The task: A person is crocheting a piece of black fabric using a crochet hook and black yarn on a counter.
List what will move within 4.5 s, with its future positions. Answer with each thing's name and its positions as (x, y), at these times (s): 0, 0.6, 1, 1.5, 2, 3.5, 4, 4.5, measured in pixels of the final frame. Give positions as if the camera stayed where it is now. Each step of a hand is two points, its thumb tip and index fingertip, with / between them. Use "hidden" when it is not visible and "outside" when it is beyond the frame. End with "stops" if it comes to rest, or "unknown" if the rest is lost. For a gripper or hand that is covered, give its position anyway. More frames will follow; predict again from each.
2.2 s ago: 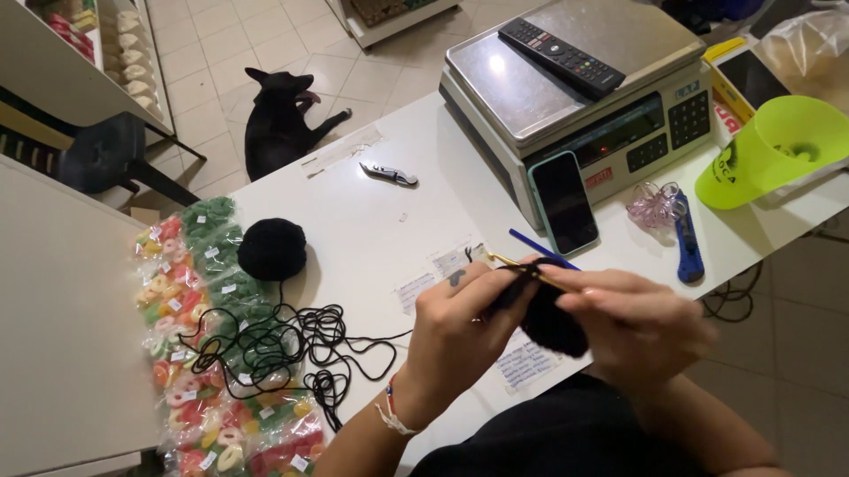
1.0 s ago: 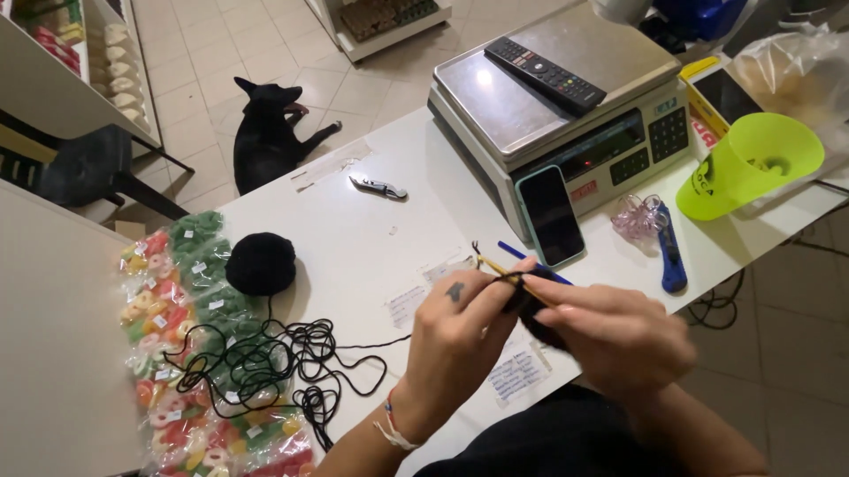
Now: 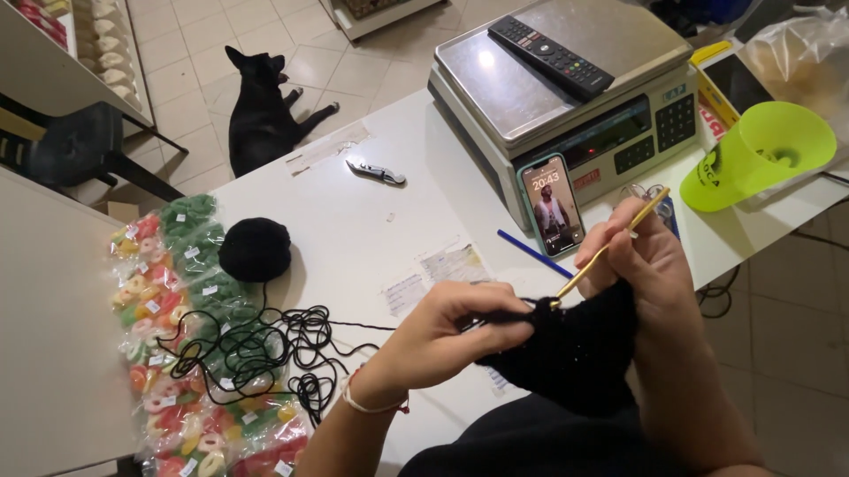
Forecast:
gold crochet hook: (610, 245) (653, 318) (555, 324) (625, 268) (570, 303) (618, 263) (625, 338) (603, 314)
black crocheted fabric piece: (568, 344) (564, 323) (535, 292) (566, 330) (546, 306) (553, 331) (546, 302) (544, 309)
left hand: (527, 331)/(536, 329) (529, 303)/(527, 295) (520, 292)/(511, 296) (515, 291)/(517, 309) (511, 252)/(492, 283) (528, 302)/(532, 294) (524, 284)/(520, 264) (518, 279)/(513, 261)
right hand: (616, 239)/(614, 239) (599, 308)/(637, 301) (528, 310)/(539, 316) (623, 267)/(642, 263) (582, 332)/(582, 326) (617, 265)/(617, 264) (586, 337)/(613, 324) (569, 309)/(577, 300)

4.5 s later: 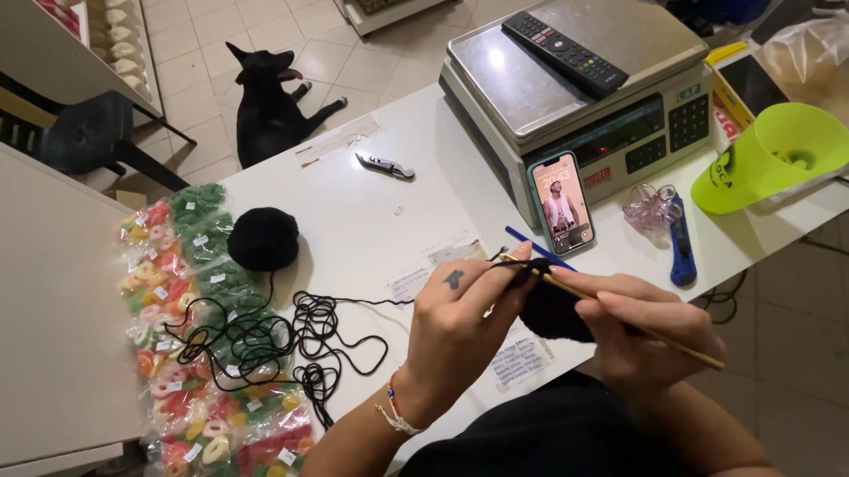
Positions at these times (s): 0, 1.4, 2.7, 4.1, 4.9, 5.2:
gold crochet hook: (613, 311) (668, 287) (666, 292) (650, 268) (670, 279) (675, 333)
black crocheted fabric piece: (553, 305) (581, 316) (573, 321) (576, 356) (577, 330) (573, 320)
left hand: (528, 274)/(524, 256) (536, 294)/(539, 277) (530, 294)/(535, 302) (541, 346)/(544, 340) (543, 302)/(547, 304) (545, 300)/(546, 300)
right hand: (578, 305)/(587, 297) (628, 274)/(653, 273) (638, 282)/(668, 277) (647, 274)/(651, 260) (661, 277)/(670, 275) (640, 329)/(667, 313)

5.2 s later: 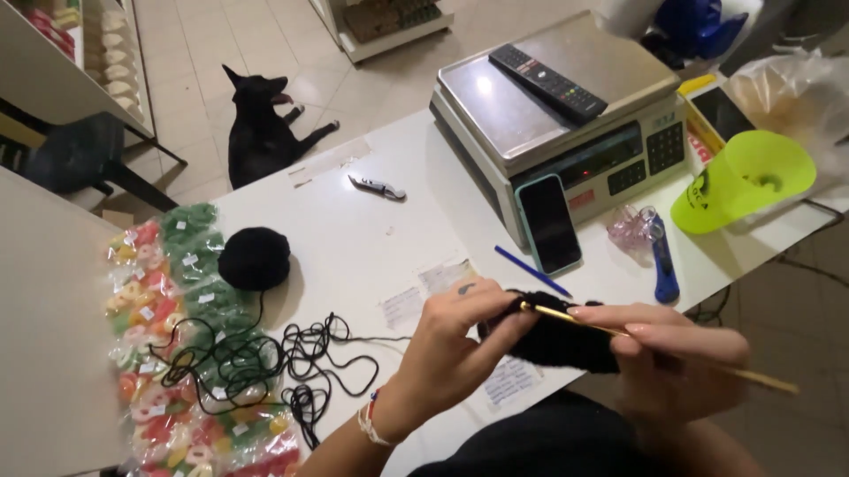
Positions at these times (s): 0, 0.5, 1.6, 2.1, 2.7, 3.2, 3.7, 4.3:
gold crochet hook: (657, 346) (647, 357) (588, 312) (576, 357) (629, 357) (641, 328) (566, 348) (626, 307)
black crocheted fabric piece: (560, 335) (557, 327) (544, 338) (540, 326) (551, 343) (567, 364) (539, 326) (555, 378)
left hand: (533, 315)/(533, 315) (527, 308)/(535, 287) (515, 297)/(524, 271) (523, 277)/(501, 314) (525, 315)/(514, 334) (526, 329)/(520, 339) (518, 289)/(506, 274) (538, 349)/(550, 335)
right hand: (623, 342)/(648, 327) (607, 354)/(628, 336) (601, 327)/(625, 312) (570, 369)/(581, 367) (600, 349)/(615, 343) (618, 323)/(643, 313) (573, 377)/(583, 371) (620, 314)/(635, 297)

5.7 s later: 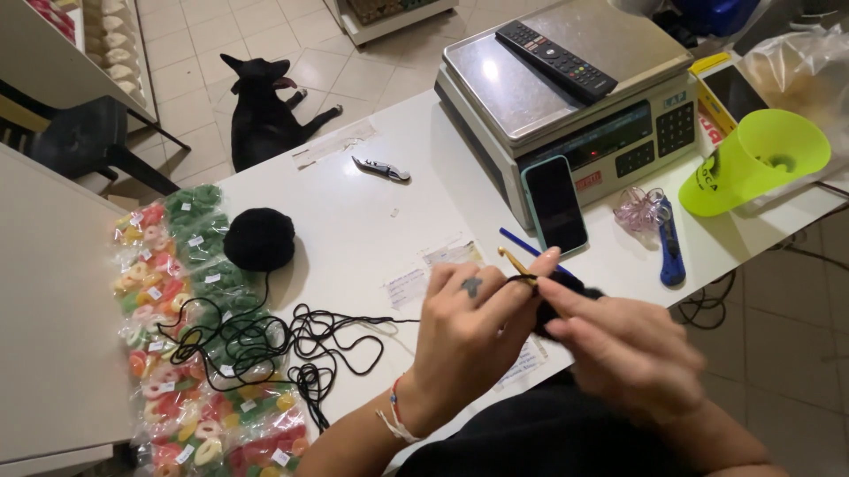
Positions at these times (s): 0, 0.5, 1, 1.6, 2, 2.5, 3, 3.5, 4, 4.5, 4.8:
gold crochet hook: (550, 298) (659, 276) (603, 269) (515, 278) (518, 298) (585, 342) (664, 279) (593, 309) (669, 286) (689, 324) (655, 386)
black crocheted fabric piece: (557, 299) (580, 349) (569, 333) (510, 295) (481, 302) (525, 352) (579, 322) (538, 323) (520, 337) (502, 336) (505, 335)
left hand: (536, 285)/(555, 255) (538, 327)/(568, 322) (544, 306)/(556, 297) (522, 304)/(540, 279) (492, 341)/(536, 268) (517, 344)/(514, 326) (477, 378)/(473, 364) (526, 299)/(534, 299) (548, 312)/(552, 297) (529, 302)/(540, 285) (524, 296)/(535, 282)
right hand: (554, 326)/(565, 321) (650, 276)/(666, 270) (598, 273)/(607, 280) (531, 291)/(498, 296) (485, 333)/(500, 310) (543, 333)/(548, 333) (639, 279)/(655, 272) (560, 303)/(576, 295) (653, 295)/(643, 282) (634, 300)/(700, 316) (581, 359)/(620, 351)

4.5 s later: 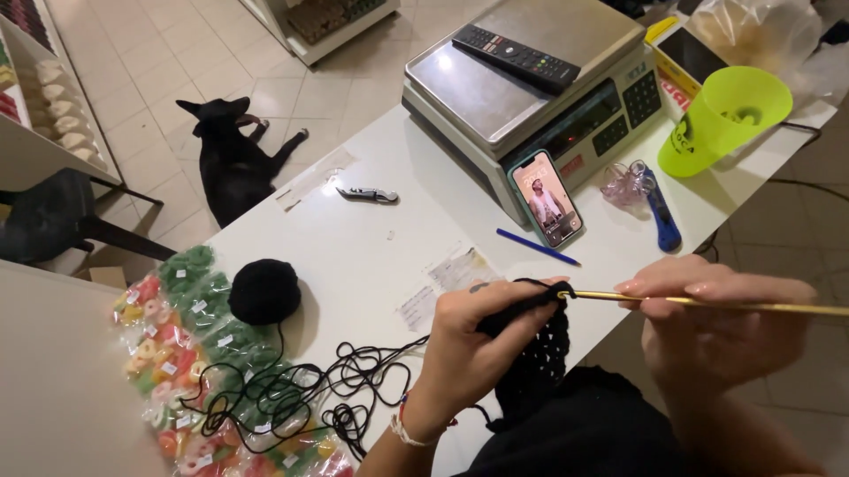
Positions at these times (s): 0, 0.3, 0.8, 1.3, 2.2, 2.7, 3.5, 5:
gold crochet hook: (703, 303) (686, 368) (649, 359) (700, 320) (704, 277) (624, 360) (696, 262) (632, 264)
black crocheted fabric piece: (533, 347) (535, 345) (540, 347) (541, 344) (536, 352) (549, 337) (536, 340) (520, 376)
left hand: (551, 310)/(557, 292) (544, 304)/(551, 289) (547, 305)/(549, 290) (545, 297)/(558, 280) (553, 312)/(563, 293) (543, 295)/(546, 272) (547, 302)/(553, 282) (555, 355)/(571, 335)
right hand: (648, 290)/(711, 294) (612, 354)/(647, 342) (585, 327)/(633, 336) (628, 291)/(670, 304) (645, 282)/(682, 269) (556, 334)/(597, 330) (679, 262)/(698, 254) (645, 251)/(648, 263)

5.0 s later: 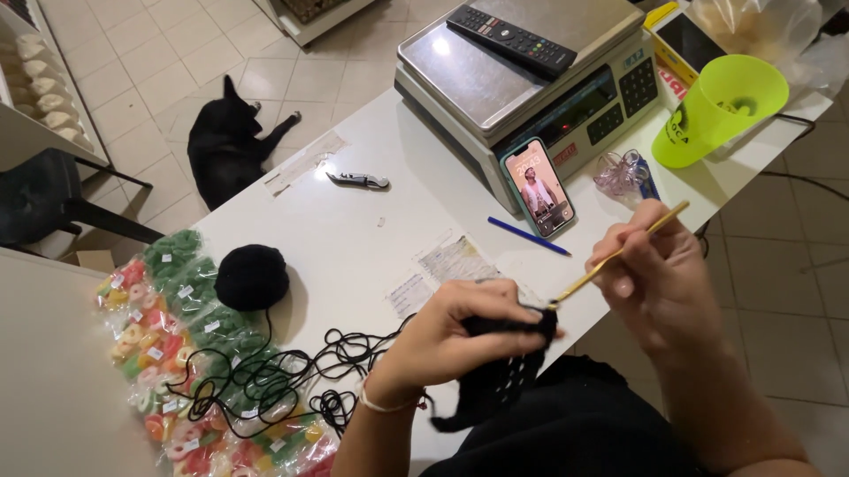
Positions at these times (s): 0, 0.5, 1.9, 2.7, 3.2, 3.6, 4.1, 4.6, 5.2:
gold crochet hook: (620, 254) (665, 312) (624, 267) (646, 261) (619, 251) (670, 280) (580, 338) (630, 254) (589, 312)
black crocheted fabric piece: (504, 364) (506, 341) (526, 329) (534, 360) (516, 364) (524, 349) (512, 324) (528, 324) (494, 289)
left hand: (539, 344)/(557, 325) (535, 302)/(541, 292) (544, 290)/(538, 282) (560, 337)/(579, 317) (549, 352)/(551, 344) (552, 319)/(551, 305) (517, 270)/(508, 285) (532, 283)/(533, 281) (507, 263)/(502, 245)
right hand: (633, 240)/(636, 253) (620, 299)/(658, 300) (625, 270)/(638, 268) (652, 267)/(654, 255) (628, 238)/(632, 251) (652, 281)/(667, 271) (533, 325)/(565, 321) (620, 258)/(636, 249) (567, 332)/(579, 317)

